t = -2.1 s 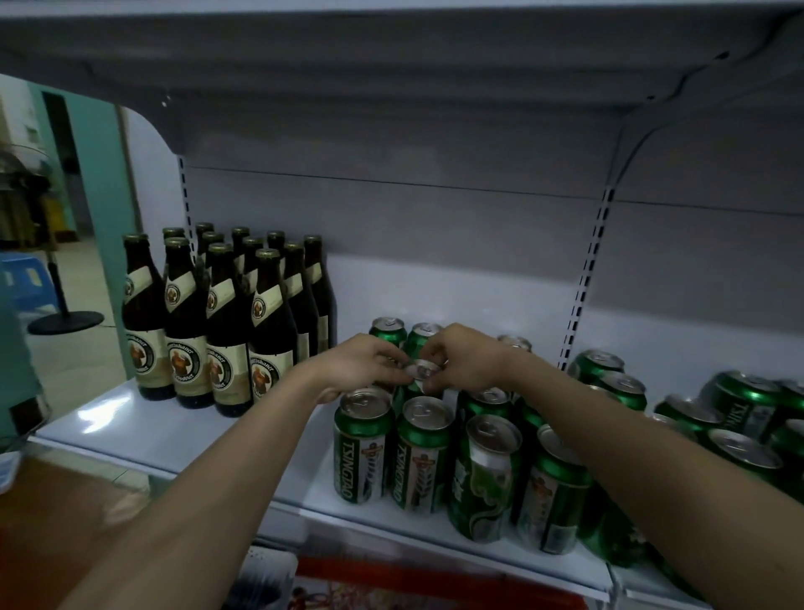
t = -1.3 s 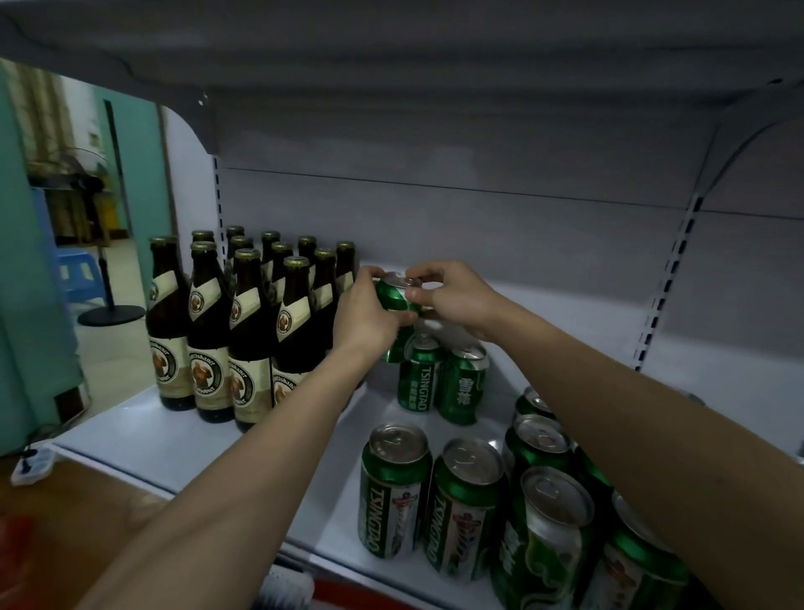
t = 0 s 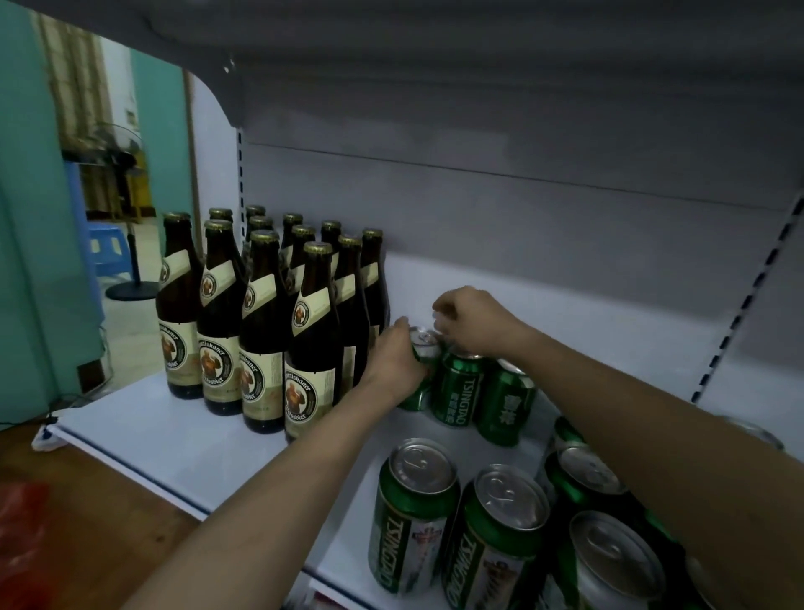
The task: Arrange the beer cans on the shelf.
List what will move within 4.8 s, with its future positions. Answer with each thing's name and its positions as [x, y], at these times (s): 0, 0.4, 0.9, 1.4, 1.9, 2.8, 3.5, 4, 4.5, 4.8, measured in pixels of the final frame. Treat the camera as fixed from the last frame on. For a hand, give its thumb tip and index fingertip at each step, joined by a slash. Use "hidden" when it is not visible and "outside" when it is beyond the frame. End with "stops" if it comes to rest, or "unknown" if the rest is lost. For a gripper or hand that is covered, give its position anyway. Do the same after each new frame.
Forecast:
green Snow beer can: [421, 367] [420, 388] [420, 388] [420, 388] [420, 388] [420, 388] [420, 388] [420, 388] [420, 375] [418, 380]
green Tsingtao beer can: [459, 387] [466, 386] [472, 380] [528, 292] [394, 347] [272, 438] [250, 460] [266, 433] stops
left hand: [428, 365]/[416, 336] [468, 377]/[462, 346] [468, 382]/[458, 356] [521, 279]/[472, 234] [409, 332]/[356, 248] [273, 449]/[251, 387] [239, 459]/[221, 419] [434, 389]/[430, 351] [429, 375]/[410, 335] [428, 376]/[402, 329]
right hand: [435, 319]/[435, 317] [467, 351]/[493, 356] [468, 368]/[483, 359] [526, 249]/[527, 233] [425, 264]/[426, 241] [272, 468]/[308, 405] [254, 533]/[257, 466] [513, 365]/[509, 371] [422, 365]/[429, 337] [420, 360]/[430, 325]

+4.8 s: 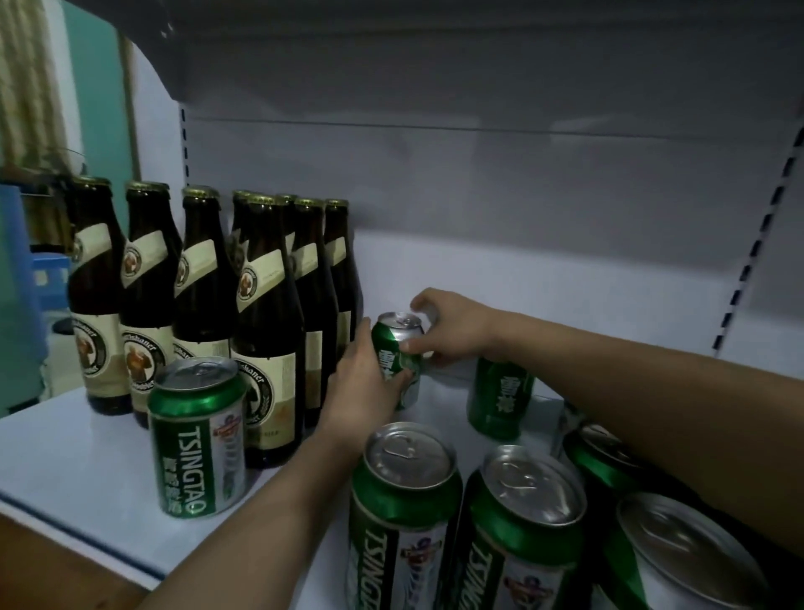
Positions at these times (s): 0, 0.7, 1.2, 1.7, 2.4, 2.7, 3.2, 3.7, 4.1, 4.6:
green Snow beer can: [500, 396] [509, 389] [482, 381] [457, 374] [450, 375] [469, 376] stops
green Snow beer can: [678, 560] [678, 560] [678, 560] [678, 560] [678, 560] [678, 560] [678, 560] outside [718, 535] [639, 286]
left hand: [411, 365]/[377, 315] [503, 412]/[497, 336] [465, 394]/[468, 330] [451, 381]/[454, 319] [456, 347]/[456, 310] [536, 313]/[546, 310] outside/[787, 524] outside/[659, 530] [762, 531]/[706, 414] [764, 234]/[621, 189]
right hand: [400, 346]/[409, 309] [483, 332]/[516, 341] [470, 352]/[490, 346] [481, 363]/[474, 346] [469, 349]/[469, 332] [522, 301]/[514, 306] outside/[729, 493] outside/[727, 594] [795, 467]/[745, 419] [725, 173]/[669, 193]

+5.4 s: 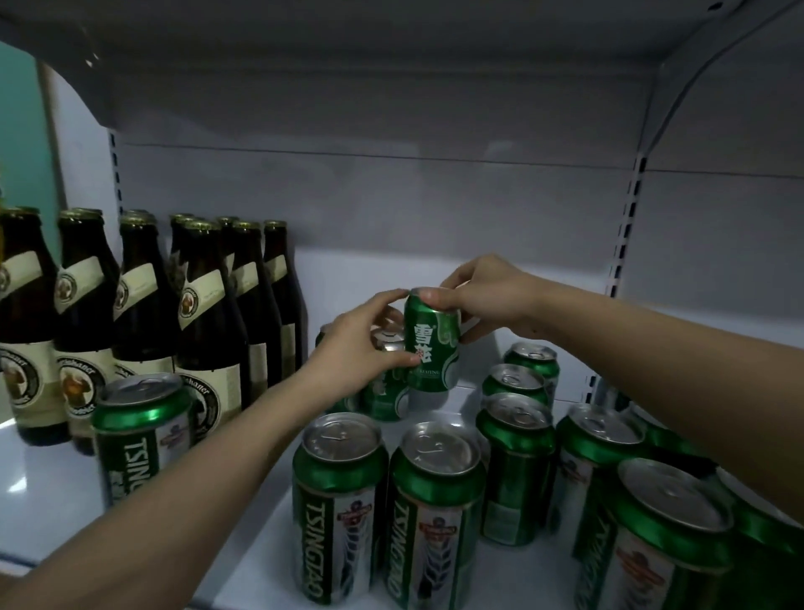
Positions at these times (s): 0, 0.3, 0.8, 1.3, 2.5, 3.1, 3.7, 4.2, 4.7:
green Snow beer can: [432, 340] [437, 367] [436, 379] stops
green Snow beer can: hidden hidden hidden hidden [676, 433] [670, 427] [683, 325] [602, 293] [466, 275]
left hand: [419, 360]/[410, 291] [430, 380]/[430, 315] [428, 397]/[423, 330] [392, 329]/[395, 317] [683, 397]/[659, 367] [687, 464]/[655, 409] [722, 299]/[650, 265] [611, 289]/[596, 232] [473, 276]/[453, 230]
right hand: [416, 294]/[434, 308] [425, 325]/[442, 336] [439, 357]/[443, 352] [463, 274]/[461, 294] [684, 367]/[679, 375] [669, 440]/[673, 422] [704, 256]/[681, 263] [641, 216]/[606, 237] [476, 218]/[476, 227]

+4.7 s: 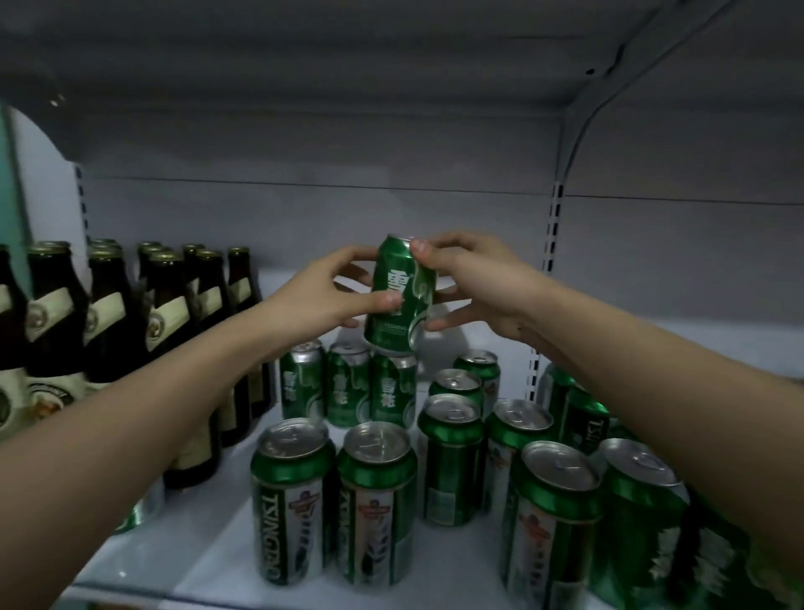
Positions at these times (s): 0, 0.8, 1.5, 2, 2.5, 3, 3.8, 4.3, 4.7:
green Snow beer can: [401, 294] [296, 383] [284, 388] [285, 391] [273, 417] stops
green Tsingtao beer can: [456, 385] [456, 385] [456, 385] [456, 385] [456, 385] [456, 385] [459, 350] [446, 289] [402, 283]
left hand: [403, 296]/[392, 255] [299, 400]/[280, 372] [294, 408]/[269, 349] [294, 415]/[270, 346] [348, 335]/[354, 319] [434, 336]/[438, 328] [449, 291]/[442, 313] [457, 300]/[440, 240] [434, 305]/[393, 216]
right hand: [407, 246]/[413, 251] [291, 371]/[307, 365] [280, 376]/[292, 371] [325, 329]/[328, 340] [399, 298]/[394, 310] [470, 308]/[467, 321] [473, 300]/[462, 304] [479, 249]/[456, 250] [411, 226]/[410, 247]

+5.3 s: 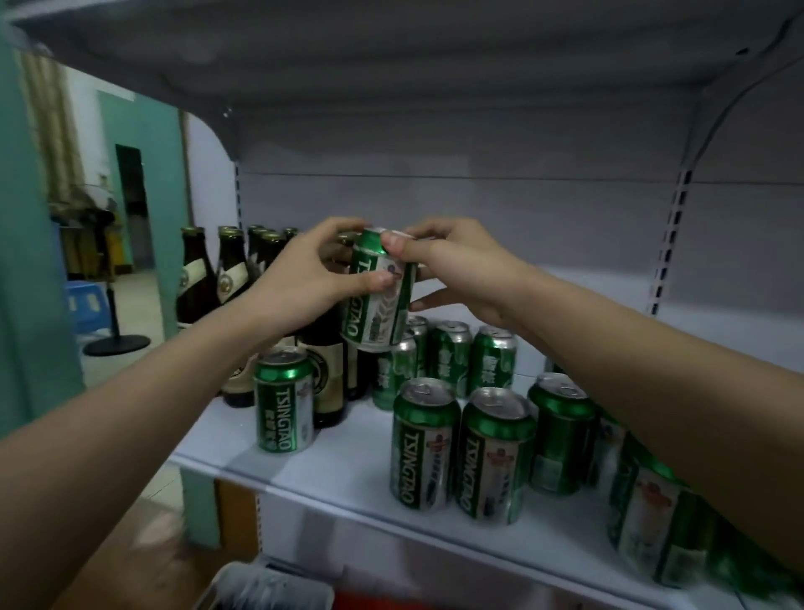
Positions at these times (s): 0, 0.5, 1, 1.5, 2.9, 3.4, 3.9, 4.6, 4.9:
green Tsingtao beer can: [284, 400] [271, 433] hidden hidden [218, 390] stops
green Tsingtao beer can: [377, 291] [338, 392] [306, 409] [283, 401] [270, 393] stops
green Tsingtao beer can: [423, 444] [423, 444] [423, 444] [423, 444] [320, 415] [323, 409] stops
green Tsingtao beer can: [494, 455] [494, 455] [494, 455] [494, 455] [494, 455] [494, 455] [457, 444] [381, 431] [386, 421]
left hand: [395, 276]/[378, 223] [339, 388]/[319, 328] [304, 400]/[299, 345] [279, 387]/[281, 333] [307, 410]/[307, 354] [443, 409]/[429, 361] [465, 462]/[455, 390] [374, 447]/[377, 374] [422, 436]/[437, 411]
right hand: [382, 238]/[391, 246] [321, 359]/[343, 355] [289, 375]/[309, 377] [285, 363]/[301, 367] [299, 390]/[323, 368] [445, 345]/[442, 328] [480, 464]/[482, 392] [416, 472]/[407, 388] [451, 488]/[437, 471]

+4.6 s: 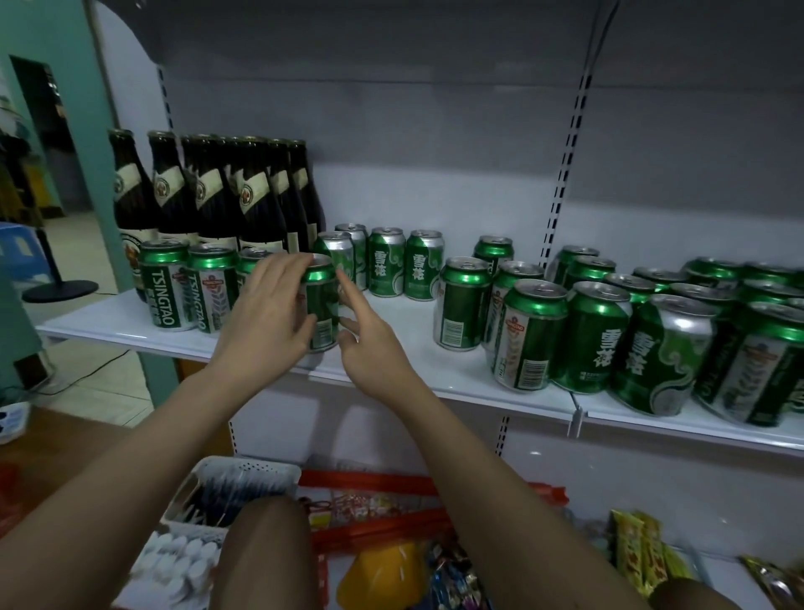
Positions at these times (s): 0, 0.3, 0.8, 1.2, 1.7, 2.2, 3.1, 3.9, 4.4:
green Snow beer can: [590, 337] [590, 337] [590, 337] [597, 336] [606, 313] [606, 181] [400, 230] [369, 263] [373, 257]
left hand: [311, 317]/[309, 256] [341, 291]/[353, 272] [616, 251]/[603, 235] [602, 323]/[590, 296] [611, 297]/[606, 256] [617, 140]/[582, 132] [395, 254]/[380, 219] [390, 285]/[356, 254] [387, 273]/[369, 238]
right hand: [346, 334]/[335, 267] [370, 335]/[360, 326] [624, 259]/[620, 249] [603, 326]/[607, 297] [614, 295]/[619, 270] [618, 129]/[622, 133] [386, 198]/[400, 200] [366, 251]/[379, 253] [379, 247]/[390, 252]

